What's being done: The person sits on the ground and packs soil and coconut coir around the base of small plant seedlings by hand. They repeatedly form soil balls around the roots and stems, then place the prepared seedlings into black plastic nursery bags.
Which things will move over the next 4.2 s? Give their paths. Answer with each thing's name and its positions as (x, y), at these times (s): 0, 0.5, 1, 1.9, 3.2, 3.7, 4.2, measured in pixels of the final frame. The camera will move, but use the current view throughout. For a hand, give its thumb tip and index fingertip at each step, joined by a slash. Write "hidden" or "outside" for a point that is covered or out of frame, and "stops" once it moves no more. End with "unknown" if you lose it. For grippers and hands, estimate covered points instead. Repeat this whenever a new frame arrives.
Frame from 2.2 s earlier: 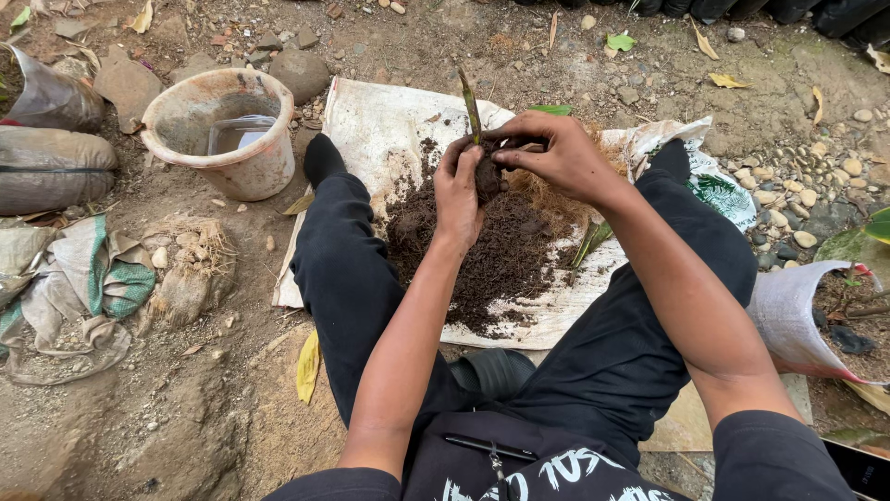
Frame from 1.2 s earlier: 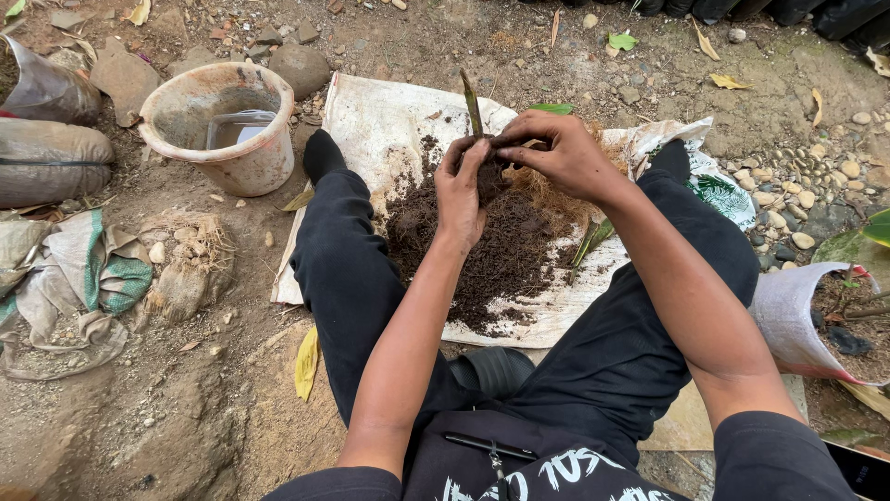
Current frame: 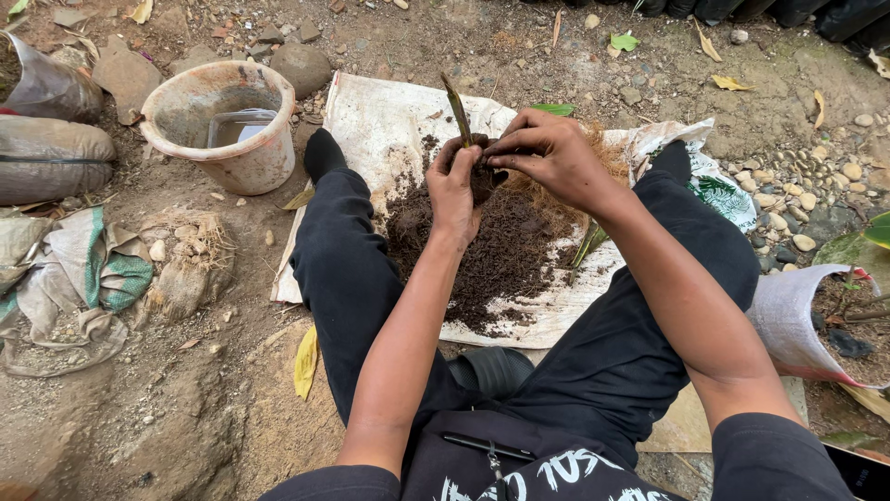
seedling with soil ball: (477, 167) (475, 162) (472, 160) (476, 161) (503, 149) (506, 159) (494, 162)
left hand: (474, 146)/(478, 140) (478, 146)/(466, 134) (475, 142)/(464, 128) (467, 141)/(474, 132) (479, 136)/(486, 112) (491, 146)/(508, 123) (464, 137)/(495, 120)
right hand: (497, 165)/(493, 155) (511, 142)/(509, 129) (525, 130)/(521, 123) (487, 139)/(466, 143) (507, 119)/(508, 117) (510, 124)/(512, 120) (501, 130)/(501, 125)

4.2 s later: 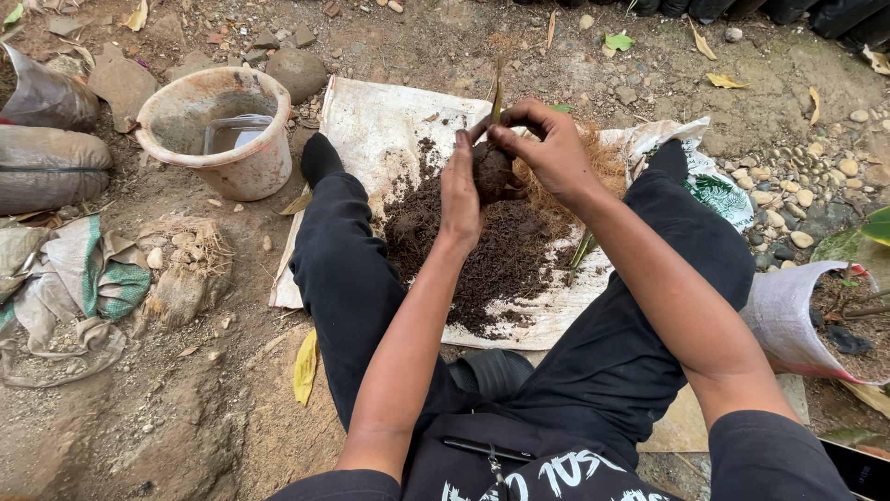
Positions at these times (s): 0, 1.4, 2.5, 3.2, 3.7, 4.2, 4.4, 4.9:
seedling with soil ball: (491, 164) (527, 125) (536, 144) (538, 133) (527, 141) (531, 146) (530, 149) (523, 157)
left hand: (460, 140)/(491, 122) (453, 134)/(452, 129) (464, 138)/(470, 133) (463, 141)/(467, 133) (481, 147)/(483, 135) (541, 173)/(540, 137) (534, 171)/(557, 152) (541, 178)/(551, 160)
right hand: (497, 132)/(497, 128) (528, 105)/(521, 94) (526, 112)/(523, 114) (535, 96)/(524, 99) (520, 112)/(511, 110) (529, 100)/(506, 115) (525, 108)/(513, 128) (520, 117)/(510, 132)

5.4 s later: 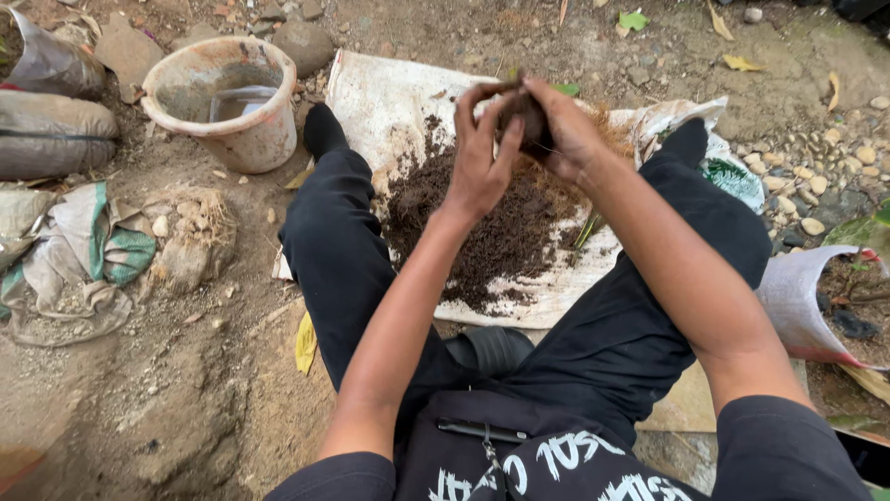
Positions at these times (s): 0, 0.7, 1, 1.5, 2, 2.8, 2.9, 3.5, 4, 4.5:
seedling with soil ball: (523, 120) (537, 134) (530, 120) (538, 128) (519, 99) (494, 159) (495, 175) (465, 225) (463, 234) (453, 224)
left hand: (516, 123)/(515, 101) (511, 96)/(495, 86) (501, 71)/(511, 67) (514, 66)/(530, 85) (482, 53)/(512, 66) (486, 138)/(488, 136) (488, 152)/(485, 151) (453, 205)/(467, 201) (447, 217)/(459, 213) (436, 201)/(453, 203)
right hand: (526, 79)/(509, 95) (547, 89)/(524, 102) (530, 75)/(509, 89) (549, 87)/(529, 100) (520, 48)/(498, 73) (498, 128)/(490, 126) (501, 140)/(497, 134) (496, 162)/(495, 182) (474, 203)/(483, 218) (484, 218)/(491, 212)

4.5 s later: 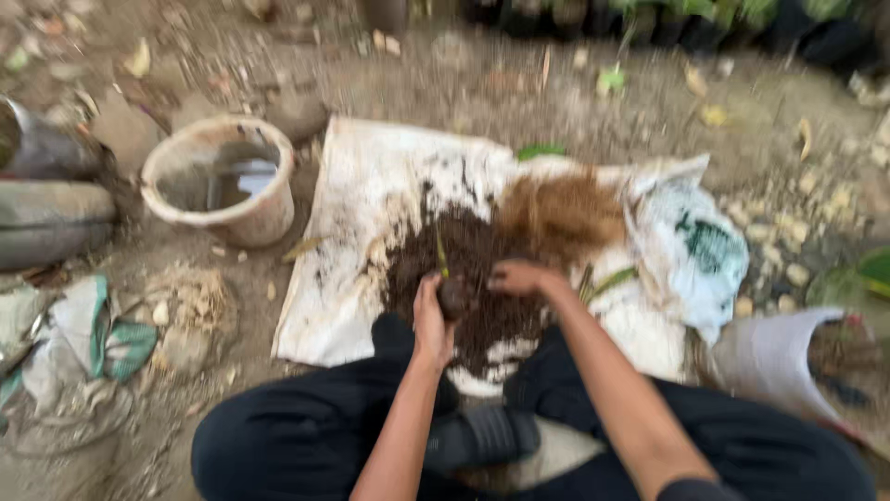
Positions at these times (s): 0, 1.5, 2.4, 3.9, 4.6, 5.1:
seedling with soil ball: (452, 294) (466, 282) (476, 283) (475, 279) (479, 278) (485, 285)
left hand: (434, 273)/(451, 273) (447, 267)/(459, 264) (459, 264)/(470, 263) (457, 265)/(465, 261) (456, 266)/(468, 257) (472, 265)/(482, 260)
right hand: (481, 277)/(487, 268) (482, 308)/(488, 285) (497, 274)/(499, 264) (501, 269)/(503, 260) (500, 268)/(506, 249) (495, 275)/(495, 262)

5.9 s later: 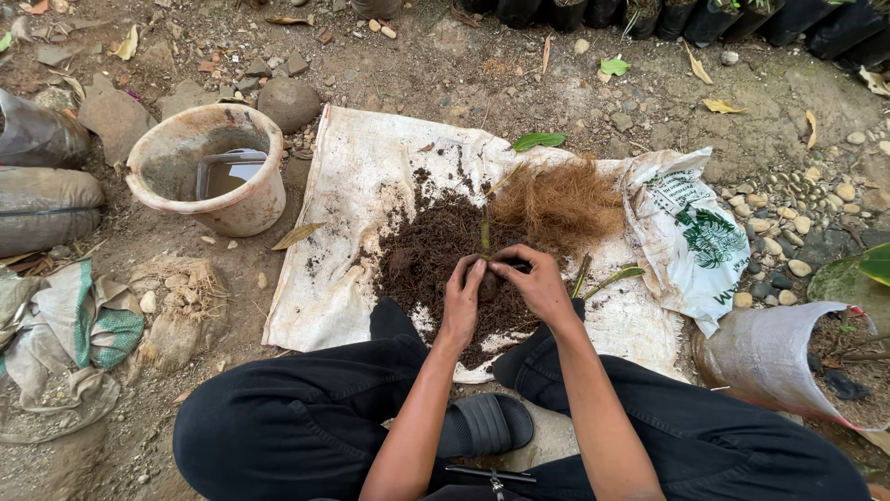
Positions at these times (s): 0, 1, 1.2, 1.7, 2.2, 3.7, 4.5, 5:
seedling with soil ball: (487, 278) (473, 276) (475, 275) (475, 272) (473, 270) (457, 269) (463, 274) (465, 275)
left hand: (479, 263)/(487, 260) (463, 263)/(470, 261) (461, 259)/(469, 259) (465, 258)/(469, 256) (459, 260)/(465, 254) (434, 257)/(447, 249) (443, 260)/(454, 254) (444, 260)/(457, 254)
right hand: (494, 266)/(494, 260) (475, 290)/(483, 257) (475, 288)/(482, 254) (474, 279)/(482, 251) (468, 280)/(471, 251) (500, 258)/(498, 246) (489, 295)/(497, 277) (487, 295)/(494, 280)

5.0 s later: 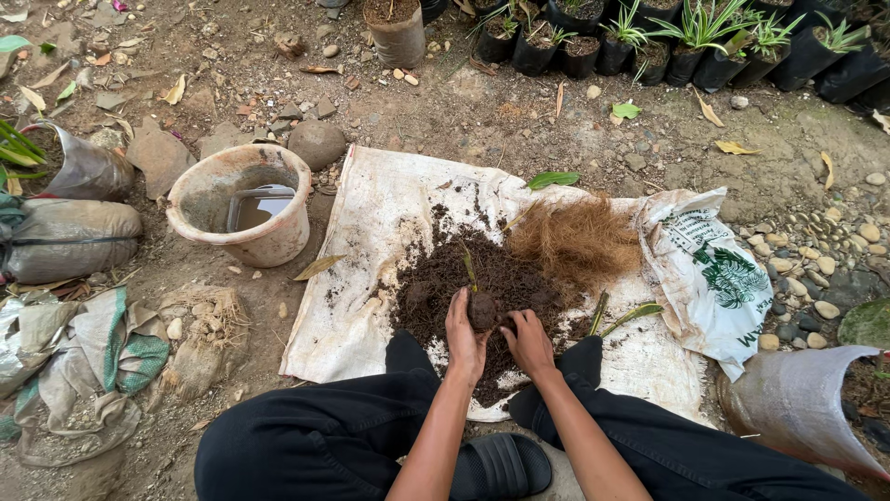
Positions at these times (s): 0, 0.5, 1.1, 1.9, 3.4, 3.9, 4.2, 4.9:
seedling with soil ball: (481, 309) (483, 308) (484, 307) (488, 309) (500, 294) (504, 306) stops
left hand: (461, 293)/(474, 287) (463, 294)/(471, 287) (465, 294)/(474, 286) (471, 296)/(473, 288) (479, 280)/(488, 272) (495, 289)/(501, 279) (482, 289)/(491, 284) (494, 290)/(497, 283)
right hand: (503, 329)/(510, 314) (513, 302)/(518, 287) (511, 295)/(520, 284) (521, 293)/(523, 281) (521, 290)/(523, 273) (515, 298)/(515, 288) (504, 302)/(502, 289) (509, 297)/(510, 291)

